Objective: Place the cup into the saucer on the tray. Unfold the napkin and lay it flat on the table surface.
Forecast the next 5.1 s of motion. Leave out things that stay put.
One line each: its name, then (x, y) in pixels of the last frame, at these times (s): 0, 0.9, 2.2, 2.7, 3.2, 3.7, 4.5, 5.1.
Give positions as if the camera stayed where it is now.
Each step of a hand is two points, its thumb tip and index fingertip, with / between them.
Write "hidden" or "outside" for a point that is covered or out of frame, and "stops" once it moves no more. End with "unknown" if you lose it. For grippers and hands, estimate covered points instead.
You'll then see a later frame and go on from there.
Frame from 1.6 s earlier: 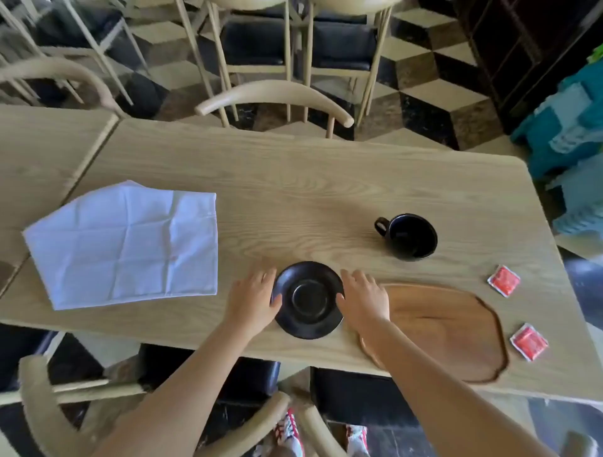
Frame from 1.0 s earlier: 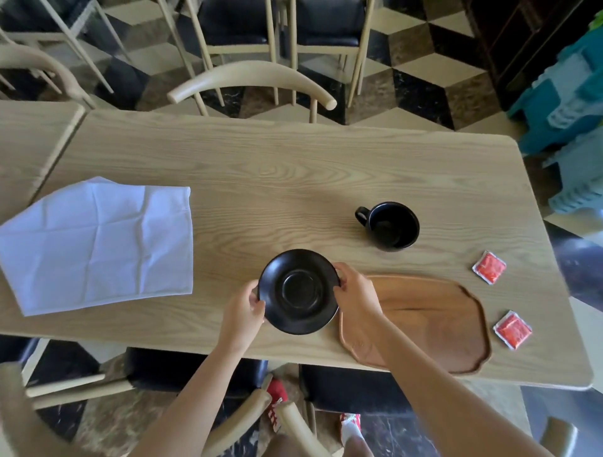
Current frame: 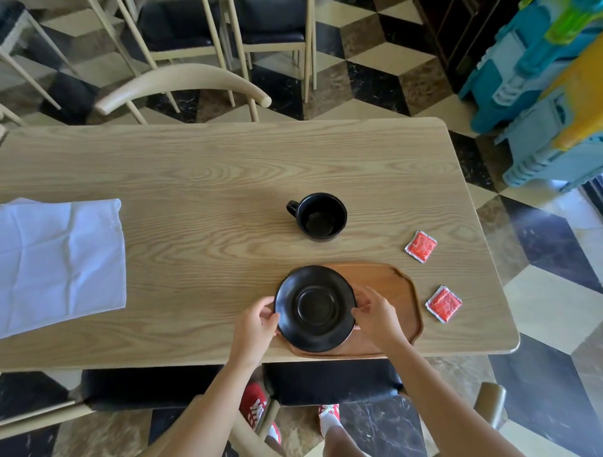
black cup: (321, 216) (321, 216) (320, 302) (317, 304) (320, 308) (320, 308) hidden hidden
left hand: (278, 316)/(277, 301) (293, 254)/(311, 225) (290, 310)/(287, 293) (287, 313)/(283, 297) (275, 304)/(269, 287) (85, 403)/(87, 403) outside outside
right hand: (354, 311)/(346, 289) (334, 251)/(330, 227) (340, 309)/(339, 287) (337, 310)/(339, 286) (338, 290)/(344, 275) (148, 373)/(148, 350) (24, 345)/(12, 321) (91, 336)/(71, 327)

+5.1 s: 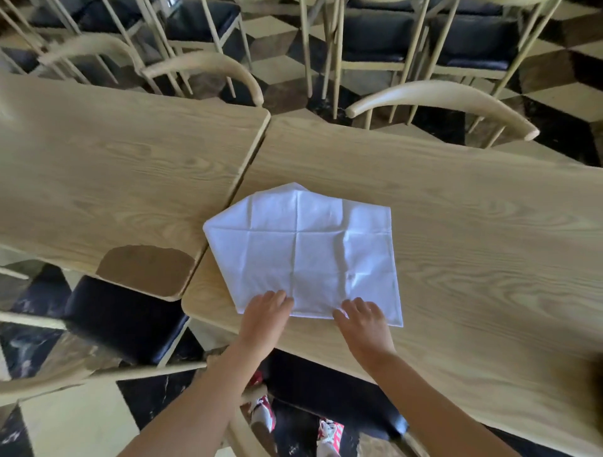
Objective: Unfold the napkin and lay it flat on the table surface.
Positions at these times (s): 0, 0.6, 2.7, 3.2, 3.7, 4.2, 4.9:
white cloth napkin: (306, 254) (316, 243) (371, 272) stops
left hand: (271, 330)/(280, 322) (278, 274)/(278, 281) (277, 325)/(283, 313) (360, 318)/(367, 290) (288, 289)/(276, 260) (358, 261)/(361, 238) (374, 226)/(383, 207)
right hand: (367, 345)/(348, 329) (397, 281)/(394, 282) (448, 389)/(440, 386) (369, 320)/(375, 292) (435, 336)/(456, 310) (407, 267)/(415, 242) (388, 228)/(390, 206)

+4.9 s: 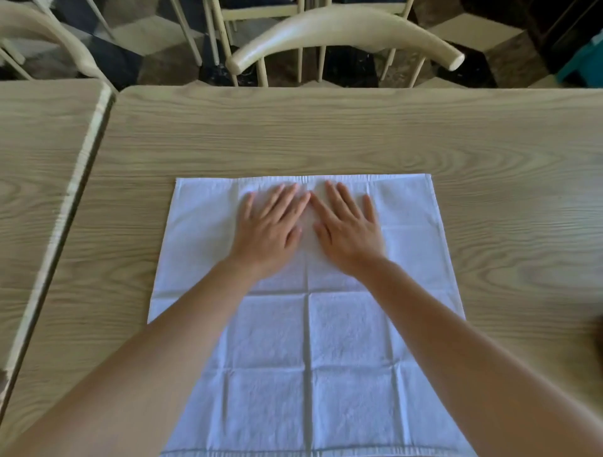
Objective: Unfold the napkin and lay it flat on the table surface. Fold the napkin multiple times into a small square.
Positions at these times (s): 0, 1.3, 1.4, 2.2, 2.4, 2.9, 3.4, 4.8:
white cloth napkin: (307, 294) (307, 294) (306, 301) (314, 379) (317, 336) (310, 308) (311, 305) (308, 316)
left hand: (298, 226)/(304, 194) outside outside (180, 453)/outside (203, 303)/(211, 308) (223, 248)/(229, 251) (225, 243)/(229, 238) (303, 349)/(306, 307)
right hand: (318, 222)/(313, 190) outside outside outside (454, 308)/(457, 319) (402, 253)/(399, 254) (404, 243)/(400, 240) (315, 347)/(322, 303)

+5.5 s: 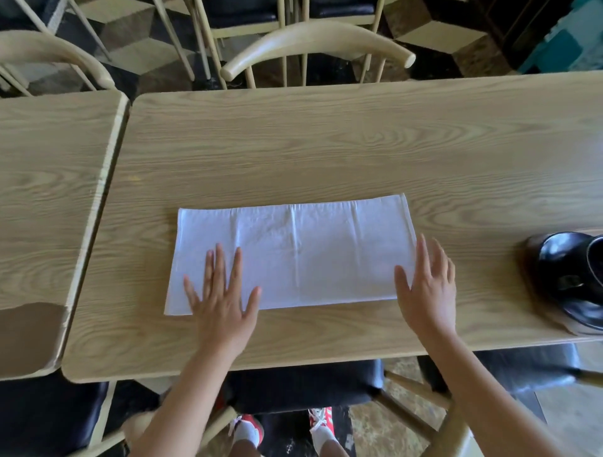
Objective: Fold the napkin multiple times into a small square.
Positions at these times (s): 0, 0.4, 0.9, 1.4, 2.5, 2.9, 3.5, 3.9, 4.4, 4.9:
white cloth napkin: (295, 254) (295, 258) (298, 279) (269, 273) (247, 282) (246, 286) (245, 291) (305, 292) (311, 294) (307, 290)
left hand: (257, 285)/(236, 249) (333, 311)/(321, 271) (321, 251)/(337, 261) (289, 216)/(289, 217) (177, 271)/(176, 276) (177, 279)/(178, 285) (178, 271)/(175, 267) (262, 263)/(252, 233) (286, 281)/(278, 247) (322, 329)/(316, 295)
right hand: (398, 267)/(421, 237) (422, 273)/(419, 275) (389, 263)/(387, 267) (284, 261)/(283, 266) (201, 328)/(189, 317) (203, 334)/(190, 320) (253, 290)/(255, 258) (332, 285)/(336, 255) (346, 267)/(353, 235) (327, 317)/(329, 287)

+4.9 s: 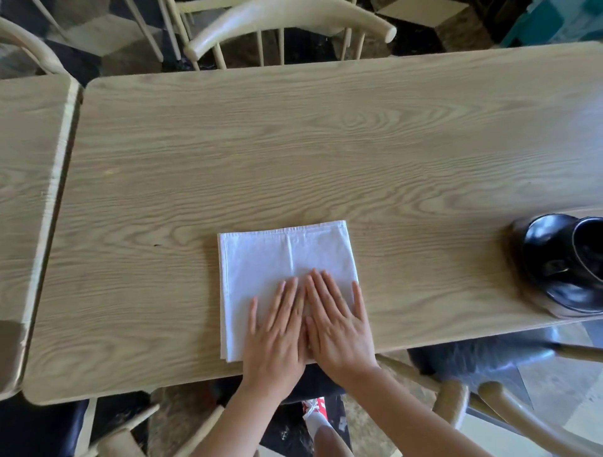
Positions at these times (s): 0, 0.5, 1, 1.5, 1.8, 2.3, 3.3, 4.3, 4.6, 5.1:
white cloth napkin: (289, 287) (289, 287) (295, 322) (289, 302) (283, 291) (281, 289) (290, 296) (298, 299) (295, 296) (291, 290)
left hand: (306, 328)/(299, 292) (257, 325)/(248, 292) (229, 394)/(249, 335) (223, 326)/(225, 333) (215, 307)/(219, 319) (259, 286)/(238, 249) (265, 299)/(262, 258) (322, 308)/(337, 266) (260, 321)/(279, 297) (259, 315)/(279, 299)
right hand: (311, 316)/(312, 283) (347, 316)/(350, 279) (358, 387)/(350, 313) (370, 320)/(359, 313) (352, 294)/(356, 298) (332, 277)/(336, 243) (324, 310)/(328, 269) (335, 349)/(322, 340) (328, 340)/(324, 337) (334, 326)/(314, 303)

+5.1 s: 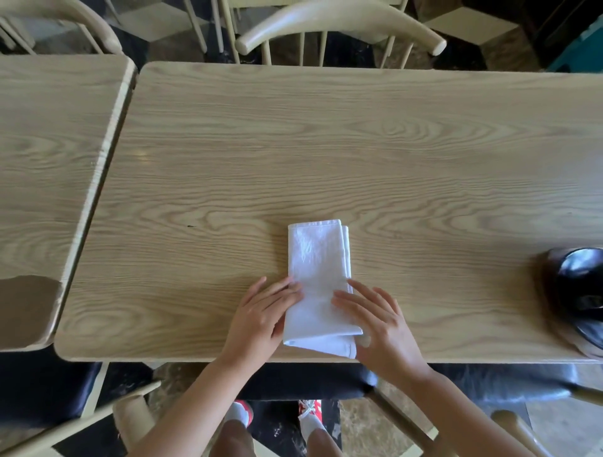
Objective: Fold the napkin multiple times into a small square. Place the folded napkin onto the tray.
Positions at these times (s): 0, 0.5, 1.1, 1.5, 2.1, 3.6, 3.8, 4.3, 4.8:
white cloth napkin: (319, 285) (320, 250) (320, 246) (320, 246) (320, 246) (345, 252) (389, 244) (554, 382) hidden
left hand: (279, 307)/(300, 294) (288, 261)/(289, 269) (311, 252)/(308, 221) (317, 258)/(302, 228) (329, 334)/(326, 288) (309, 224)/(325, 231) (341, 242)/(333, 242) unknown
right hand: (351, 328)/(335, 302) (340, 266)/(347, 278) (323, 243)/(321, 214) (320, 242)/(315, 217) (301, 259)/(273, 248) (396, 232)/(392, 233) (447, 223)/(451, 225) outside unknown

